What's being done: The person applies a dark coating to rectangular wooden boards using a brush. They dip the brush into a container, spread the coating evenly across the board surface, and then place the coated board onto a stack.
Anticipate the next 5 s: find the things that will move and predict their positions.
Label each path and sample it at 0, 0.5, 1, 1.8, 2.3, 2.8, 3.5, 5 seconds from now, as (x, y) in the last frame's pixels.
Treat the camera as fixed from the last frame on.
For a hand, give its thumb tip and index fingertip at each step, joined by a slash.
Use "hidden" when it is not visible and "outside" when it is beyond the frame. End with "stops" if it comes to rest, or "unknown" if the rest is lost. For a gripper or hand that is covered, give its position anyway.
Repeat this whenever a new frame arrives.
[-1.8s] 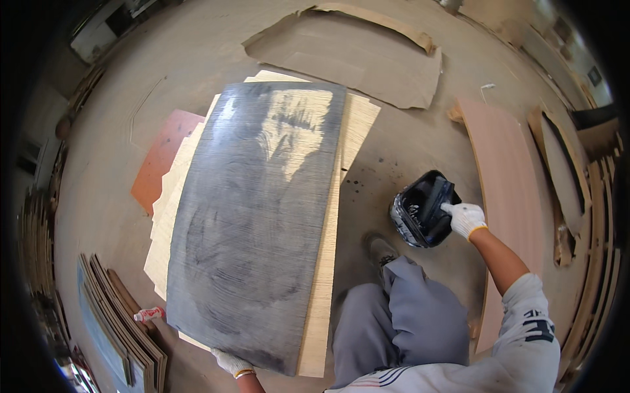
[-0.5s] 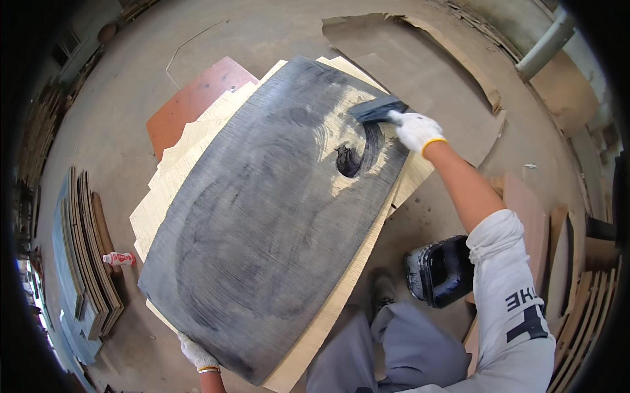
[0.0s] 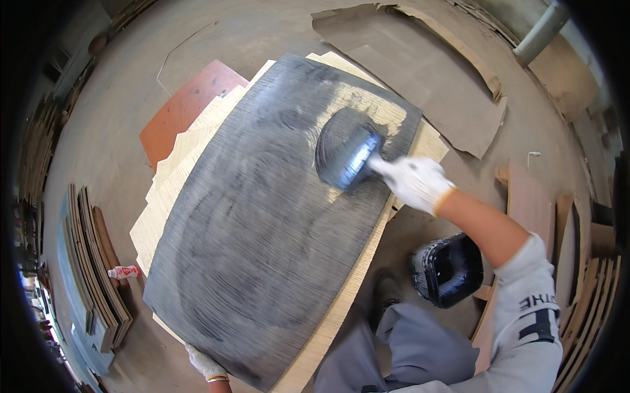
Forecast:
wide paint brush: (360, 161) (389, 142) (407, 151) (346, 109) (376, 91) (408, 121) (344, 133) (356, 124)
right hand: (396, 173)/(380, 164) (419, 160)/(408, 155) (440, 170)/(425, 161) (360, 123)/(356, 123) (381, 109)/(380, 109) (424, 137)/(418, 130) (385, 144)/(359, 134) (393, 135)/(373, 124)

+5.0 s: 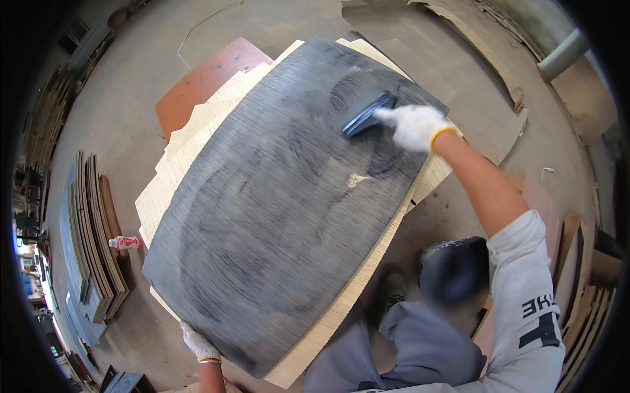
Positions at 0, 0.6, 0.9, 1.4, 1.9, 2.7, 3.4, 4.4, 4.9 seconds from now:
wide paint brush: (368, 115) (379, 169) (415, 131) (401, 118) (373, 93) (338, 75) (348, 109) (332, 63) (281, 96)
dark gray coated wooden board: (283, 201) (282, 205) (281, 201) (279, 192) (273, 192) (272, 196) (276, 203) (285, 211) (273, 217)
left hand: (180, 321)/(191, 314) (178, 325)/(189, 318) (177, 323)/(187, 315) (180, 322)/(186, 317) (179, 324)/(184, 320) (175, 327)/(185, 321) (180, 330)/(190, 323) (187, 323)/(195, 317) (186, 333)/(195, 327)
right hand: (405, 128)/(385, 116) (409, 188)/(395, 174) (441, 148)/(425, 134) (380, 127)/(376, 120) (353, 94)/(350, 91) (318, 85)/(318, 87) (350, 119)/(341, 119) (352, 74)/(337, 64) (309, 93)/(291, 93)

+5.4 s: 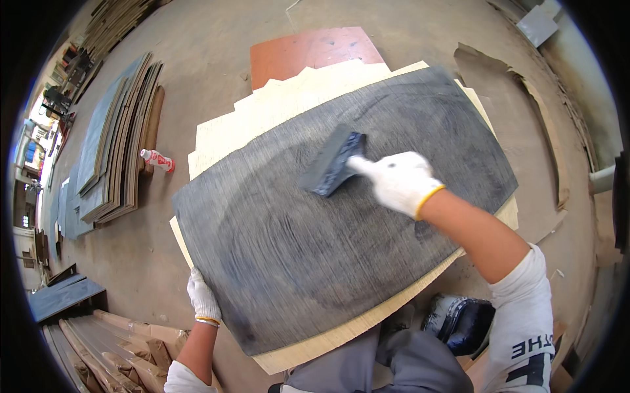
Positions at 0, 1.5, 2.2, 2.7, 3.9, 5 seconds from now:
wide paint brush: (338, 161) (437, 137) (284, 143) (329, 128) (281, 301) (515, 329)
dark gray coated wooden board: (345, 204) (342, 204) (333, 219) (331, 229) (326, 200) (339, 190)
left hand: (193, 268)/(205, 266) (201, 259)/(213, 261) (212, 256)/(223, 265) (214, 250)/(225, 258) (203, 243)/(217, 240) (199, 247)/(212, 243)
right hand: (385, 173)/(366, 165) (454, 159)/(445, 137) (302, 146)/(305, 141) (338, 140)/(344, 131) (304, 326)/(294, 303) (499, 361)/(514, 336)

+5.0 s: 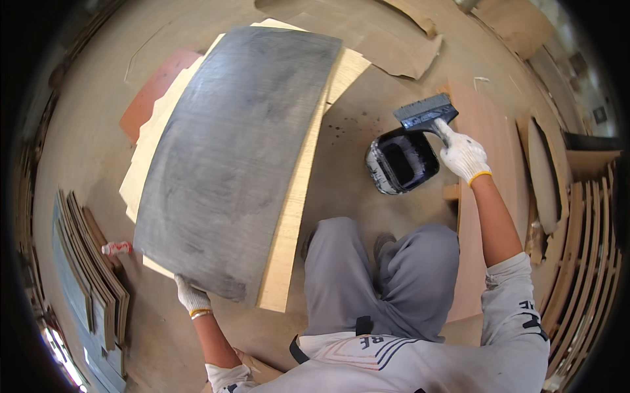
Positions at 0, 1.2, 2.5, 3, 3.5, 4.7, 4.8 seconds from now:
wide paint brush: (429, 116) (414, 163) stops
dark gray coated wooden board: (228, 157) (217, 125) (209, 139) (217, 150) (230, 146) (266, 201) (266, 219)
left hand: (175, 274)/(184, 267) (200, 288)/(202, 281) (191, 301)/(196, 297) (213, 305)/(214, 306) (238, 296)/(237, 303) (312, 324)/(313, 320) (317, 340)/(316, 335)
right hand: (448, 148)/(437, 123) (402, 193)/(401, 184) (441, 257)/(441, 256) (432, 224)/(435, 222) (432, 224)/(426, 222) (322, 189)/(311, 194) (323, 177)/(311, 183)

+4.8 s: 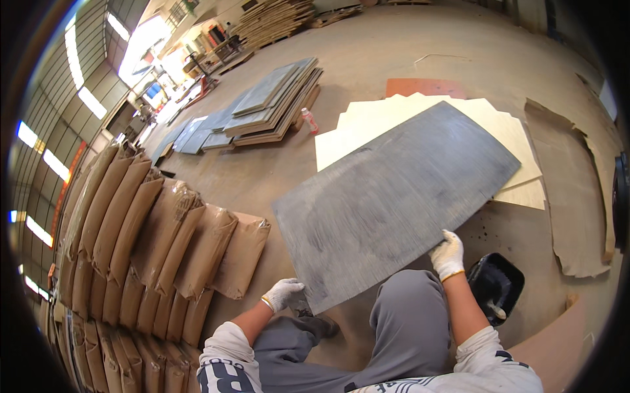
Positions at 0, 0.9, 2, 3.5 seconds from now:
dark gray coated wooden board: (394, 201) (368, 203) (262, 237) (128, 365)
left hand: (302, 283)/(306, 284) (379, 269)/(384, 245) (168, 299)/(144, 299) outside
right hand: (444, 228)/(435, 225) (461, 206)/(456, 203) (352, 216)/(342, 214) (162, 357)/(163, 344)

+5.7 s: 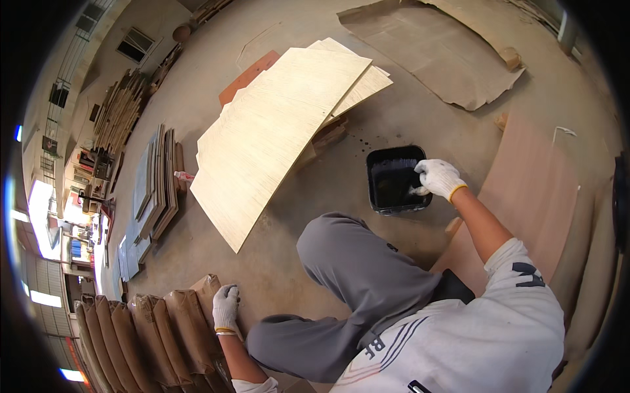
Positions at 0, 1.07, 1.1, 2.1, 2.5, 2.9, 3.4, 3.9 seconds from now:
wide paint brush: (415, 178) (409, 184) (408, 183) (412, 178) (410, 171) (411, 175) (345, 106) (292, 150)
pale bare wooden board: (268, 142) (265, 143) (266, 142) (276, 155) (276, 150) (275, 156) (275, 161) (270, 166)
left hand: (235, 288)/(237, 287) (241, 245)/(243, 249) (242, 245)/(244, 249) (267, 242)/(273, 250) (251, 241)/(256, 250) (261, 243)/(265, 250) (262, 245)/(265, 244) (264, 254)/(270, 249)
right hand: (424, 174)/(419, 170) (422, 176)/(418, 174) (422, 176)/(418, 174) (430, 183)/(425, 178) (428, 182)/(423, 179) (430, 180)/(427, 181) (372, 122)/(369, 115) (317, 146)/(306, 142)

